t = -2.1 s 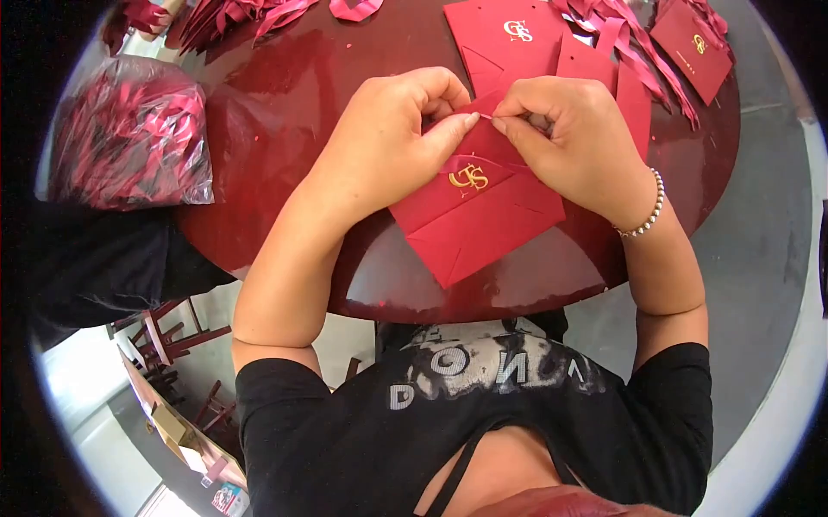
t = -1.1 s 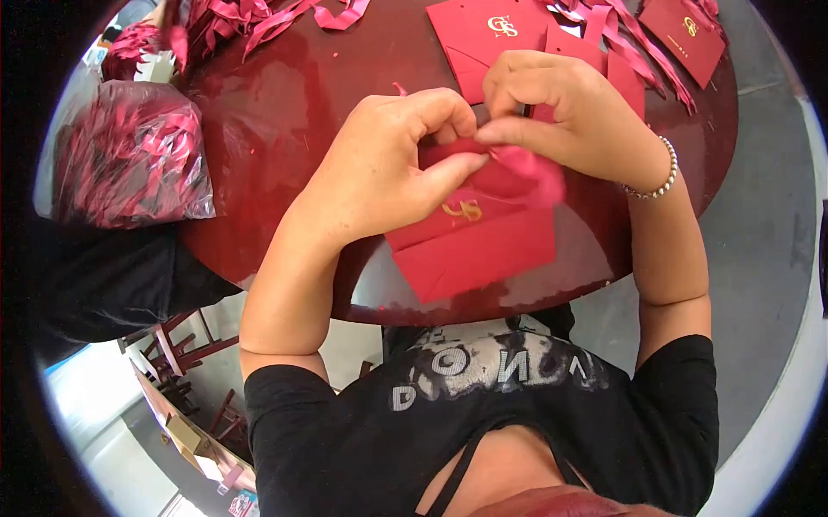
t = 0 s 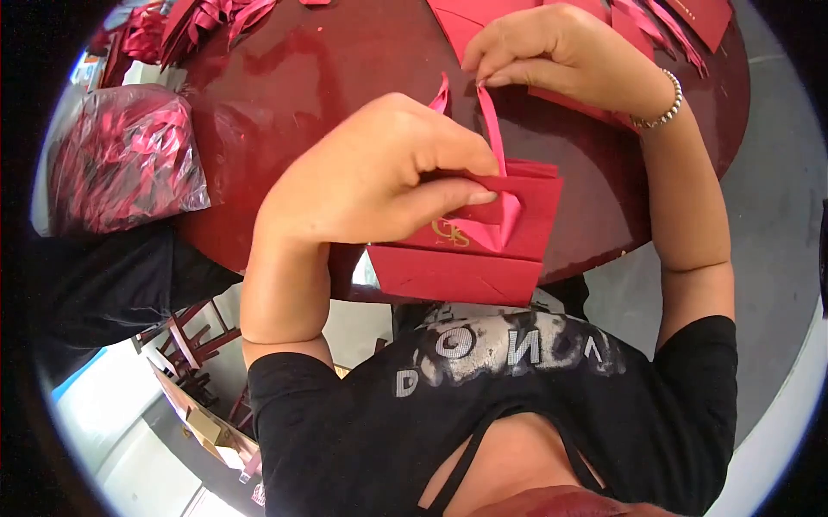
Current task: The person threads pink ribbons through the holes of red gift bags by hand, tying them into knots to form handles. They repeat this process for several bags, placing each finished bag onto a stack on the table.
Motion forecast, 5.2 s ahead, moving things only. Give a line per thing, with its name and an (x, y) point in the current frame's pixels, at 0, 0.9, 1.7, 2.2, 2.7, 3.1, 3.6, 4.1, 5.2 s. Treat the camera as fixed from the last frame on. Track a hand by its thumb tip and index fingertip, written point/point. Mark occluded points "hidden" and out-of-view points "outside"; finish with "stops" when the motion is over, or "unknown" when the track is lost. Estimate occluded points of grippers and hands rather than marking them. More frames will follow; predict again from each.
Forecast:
red gift bag with gold logo: (463, 235) (474, 235) (478, 208) (509, 166) (403, 53) (451, 96) (469, 128) (499, 138) (493, 126)
pink satin ribbon: (502, 222) (502, 236) (462, 156) (461, 3) outside outside (433, 17) (457, 16) (436, 20)
left hand: (471, 199)/(478, 181) (477, 209)/(482, 190) (466, 141)/(464, 144) (443, 78)/(449, 77) (284, 12)/outside (380, 40)/(372, 30) (412, 92)/(397, 57) (428, 91)/(417, 63) (429, 78)/(417, 81)
right hand: (499, 84)/(494, 79) (487, 114)/(485, 107) (494, 55)/(488, 56) outside (457, 63)/(423, 39) (508, 58)/(496, 9) (504, 57)/(483, 4) (495, 67)/(497, 54) outside

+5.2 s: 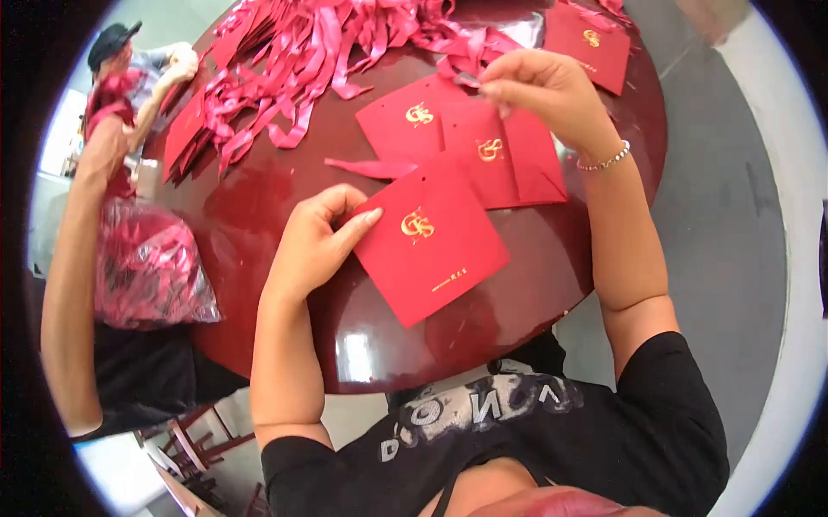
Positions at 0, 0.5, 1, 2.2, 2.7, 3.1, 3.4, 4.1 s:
red gift bag with gold logo: (427, 243) (424, 244) (429, 251) (427, 269) (434, 267) (450, 265) (445, 294) (442, 314)
pink satin ribbon: (373, 168) (365, 173) (361, 176) (368, 172) (372, 176) (365, 179) (379, 195) (391, 209)
pink satin ribbon: (466, 72) (457, 111) (444, 124) (449, 126) (464, 111) (469, 113) (473, 112) (475, 119)
left hand: (375, 216)/(367, 219) (363, 215)/(375, 209) (369, 221)/(375, 220) (379, 226)/(386, 219) (372, 230)/(385, 215) (388, 250)/(386, 213) (408, 258)/(396, 242) (414, 278)/(407, 259)
right hand: (488, 85)/(475, 76) (414, 197)/(411, 189) (400, 213)/(398, 204) (405, 232)/(401, 225) (395, 237)/(393, 233) (396, 225)/(399, 206) (415, 243)/(414, 225) (424, 262)/(422, 255)

